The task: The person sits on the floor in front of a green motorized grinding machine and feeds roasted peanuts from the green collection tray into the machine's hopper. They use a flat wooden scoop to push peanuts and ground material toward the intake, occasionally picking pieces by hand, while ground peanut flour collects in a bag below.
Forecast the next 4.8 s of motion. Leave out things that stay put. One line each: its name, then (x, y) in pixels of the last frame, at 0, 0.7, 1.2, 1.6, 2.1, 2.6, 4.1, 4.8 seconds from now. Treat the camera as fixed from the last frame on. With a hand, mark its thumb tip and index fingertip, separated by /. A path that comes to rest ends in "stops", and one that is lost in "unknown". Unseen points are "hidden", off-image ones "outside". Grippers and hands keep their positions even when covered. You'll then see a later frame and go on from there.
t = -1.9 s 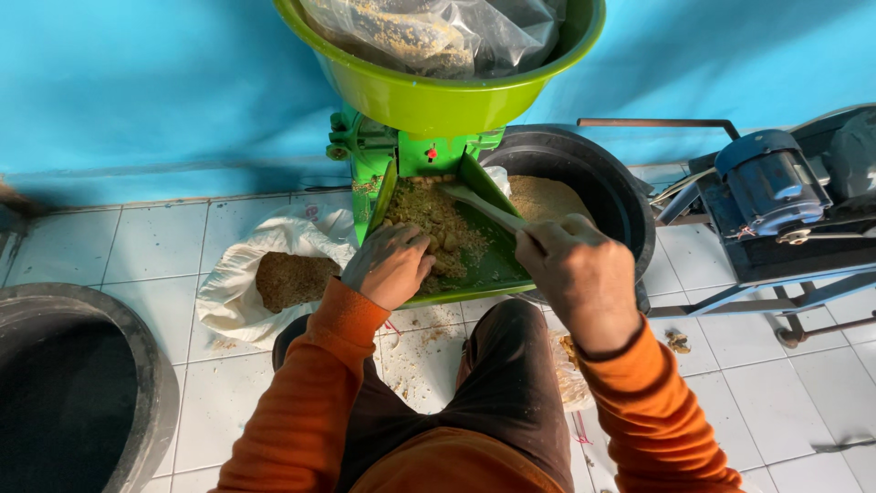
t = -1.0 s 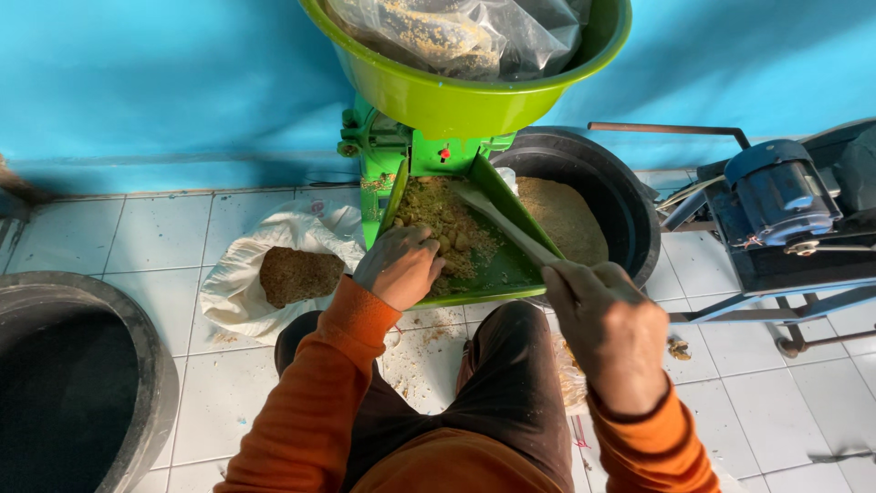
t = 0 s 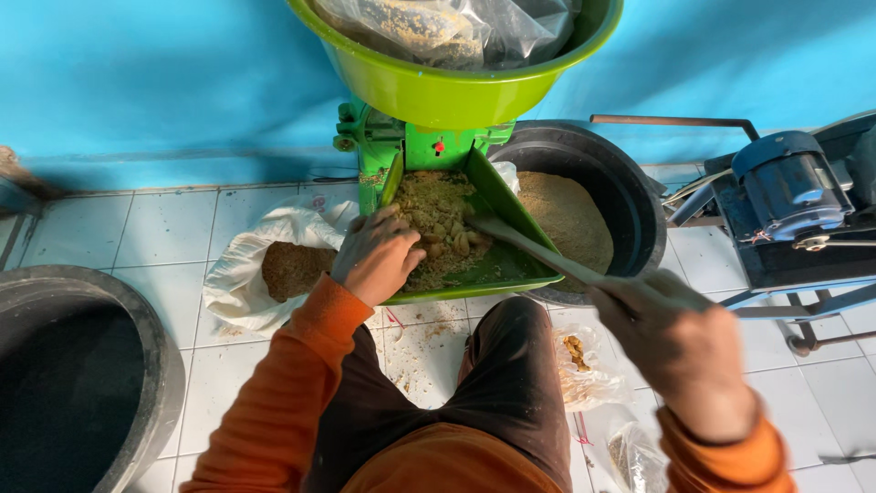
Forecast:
flat wooden scoop: (550, 257) (466, 210) (514, 240) (494, 225) (536, 260) (508, 242) (570, 254) (533, 235)
left hand: (419, 252)/(411, 242) (407, 264)/(408, 244) (397, 253)/(401, 256) (407, 247)/(414, 236) (434, 186)/(437, 177) (404, 236)/(414, 216) (421, 229)/(419, 206) (411, 232)/(414, 212)
right hand: (593, 292)/(604, 281) (486, 240)/(495, 238) (549, 275)/(562, 273) (537, 266)/(547, 260) (593, 311)/(601, 303) (550, 281)/(559, 274) (549, 293)/(578, 283) (515, 281)/(547, 268)

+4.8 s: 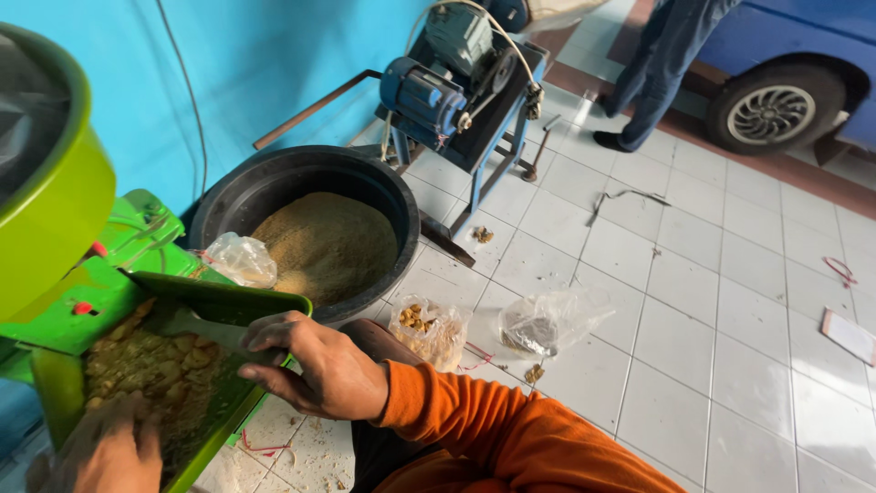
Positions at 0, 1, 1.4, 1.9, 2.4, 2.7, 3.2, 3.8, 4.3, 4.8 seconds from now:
flat wooden scoop: (219, 333) (165, 337) (175, 343) (147, 367) (152, 365) (154, 356) (166, 356) (221, 349) (169, 358) (158, 367)
left hand: (156, 412)/(138, 392) (143, 414)/(134, 396) (146, 422)/(123, 405) (145, 433)/(119, 427) (126, 409)/(125, 415) (138, 390)/(124, 446) (157, 436)/(146, 442) (148, 445)/(145, 436) (142, 440)/(118, 427) (147, 426)/(116, 426)
right hand: (249, 383)/(261, 346) (227, 361)/(237, 337) (233, 371)/(240, 347) (216, 376)/(220, 358) (229, 363)/(232, 346) (230, 357)/(232, 344) (241, 349)/(244, 331) (299, 338)/(303, 322) (251, 362)/(253, 348) (236, 373)/(238, 359)

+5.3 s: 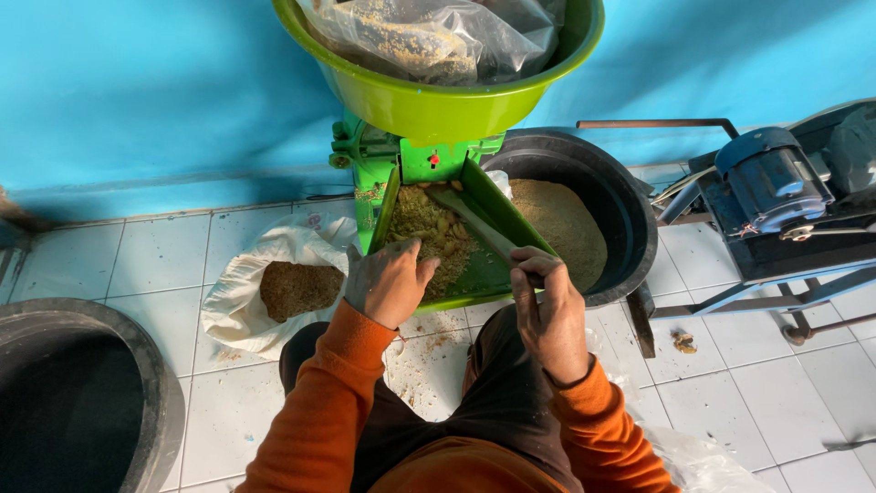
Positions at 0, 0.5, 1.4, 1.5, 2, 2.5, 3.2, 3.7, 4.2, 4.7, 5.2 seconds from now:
flat wooden scoop: (485, 230) (470, 226) (503, 236) (494, 229) (494, 232) (543, 251) (506, 232) (486, 223) (495, 229) (473, 226) (492, 227)
left hand: (434, 260)/(416, 244) (434, 264)/(416, 252) (431, 265)/(414, 250) (434, 264)/(417, 253) (432, 262)/(413, 258) (426, 265)/(409, 267) (426, 266)/(414, 265) (427, 265)/(414, 263) (425, 268)/(412, 268) (424, 265)/(411, 268) (419, 271)/(408, 273)
right hand: (518, 273)/(529, 268) (489, 275)/(497, 264) (532, 272)/(542, 266) (526, 270)/(536, 264) (524, 273)/(534, 266) (594, 288)/(614, 283) (539, 261)/(549, 257) (514, 265)/(522, 257) (538, 261)/(548, 258) (499, 261)/(507, 253) (524, 267)/(534, 260)

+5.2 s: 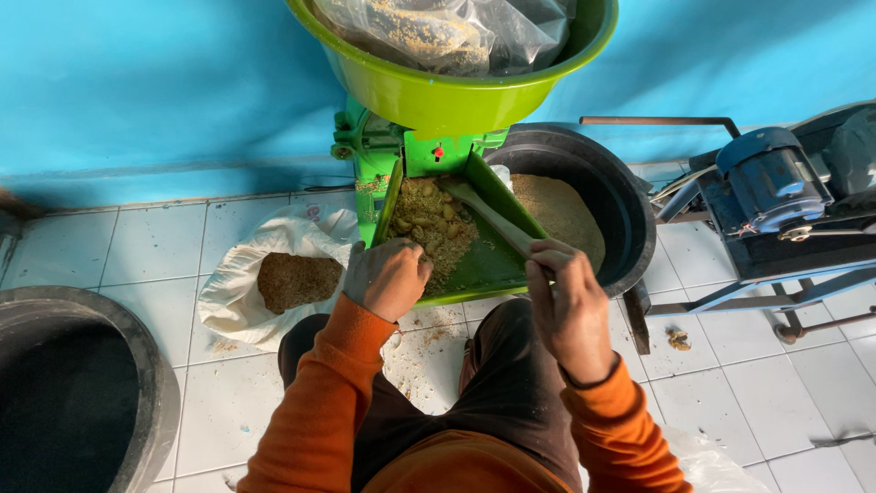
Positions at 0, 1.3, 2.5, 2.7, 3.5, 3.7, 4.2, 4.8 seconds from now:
flat wooden scoop: (501, 223) (621, 290) (558, 237) (545, 234) (511, 207) (495, 204) (494, 204) (505, 201)
left hand: (423, 266)/(412, 268) (384, 282)/(387, 278) (432, 280)/(425, 274) (449, 269)/(443, 257) (448, 265)/(442, 248) stops
right hand: (533, 265)/(543, 258) (728, 311)/(746, 298) (611, 276)/(627, 268) (589, 270)/(602, 264) (537, 226)/(560, 220) (523, 232)/(541, 225) (541, 234)/(563, 237) (537, 238)/(557, 235)

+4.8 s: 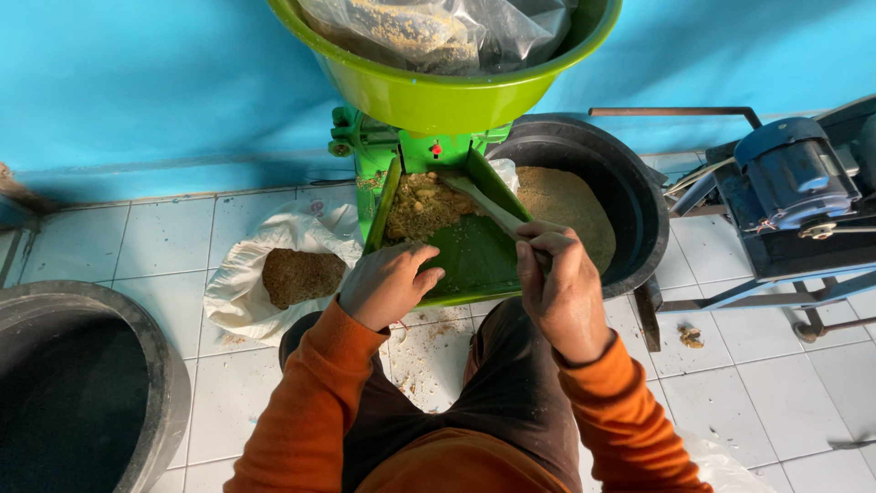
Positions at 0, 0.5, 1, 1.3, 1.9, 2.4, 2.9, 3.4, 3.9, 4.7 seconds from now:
flat wooden scoop: (493, 208) (488, 215) (551, 262) (522, 238) (499, 225) (500, 213) (496, 218) (507, 218) (531, 228) (500, 219)
left hand: (438, 274)/(433, 254) (439, 274)/(432, 255) (398, 256)/(397, 262) (408, 216)/(410, 211) (418, 223)/(415, 212) (409, 221)/(413, 211) (409, 221)/(416, 201) (414, 225)/(415, 206) (429, 247)/(435, 248) (292, 271)/(291, 266)
right hand: (527, 247)/(547, 245) (512, 253)/(525, 248) (607, 295)/(634, 291) (560, 267)/(580, 263) (536, 264)/(554, 262) (541, 247)/(561, 244) (528, 245)/(545, 241) (539, 240)/(557, 237) (582, 249)/(604, 249) (528, 261)/(542, 255)

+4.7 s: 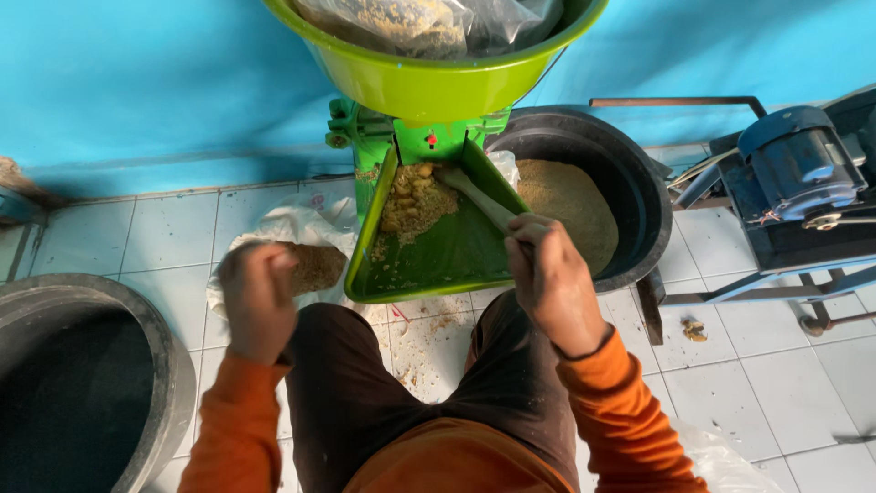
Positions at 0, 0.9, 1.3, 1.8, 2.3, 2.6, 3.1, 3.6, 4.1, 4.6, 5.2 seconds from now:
flat wooden scoop: (486, 204) (445, 292) (467, 216) (436, 197) (433, 210) (468, 207) (435, 206) (479, 198) (459, 199) (546, 239) (477, 212)
left hand: (284, 259)/(283, 254) (242, 418)/(238, 399) (267, 294)/(249, 274) (393, 233)/(395, 209) (391, 241)/(390, 217) (393, 244)/(391, 217) (394, 246)/(391, 219) (396, 247)/(395, 215) (397, 246)/(397, 215) (394, 218)/(400, 200) (398, 200)/(409, 188)
right hand: (515, 246)/(528, 239) (501, 338)/(527, 317) (515, 260)/(534, 258) (475, 230)/(494, 225) (465, 250)/(483, 243) (518, 235)/(542, 228) (464, 250)/(478, 245) (521, 225)/(537, 217) (489, 242)/(499, 238) (621, 264)/(649, 258) (518, 250)/(529, 246)

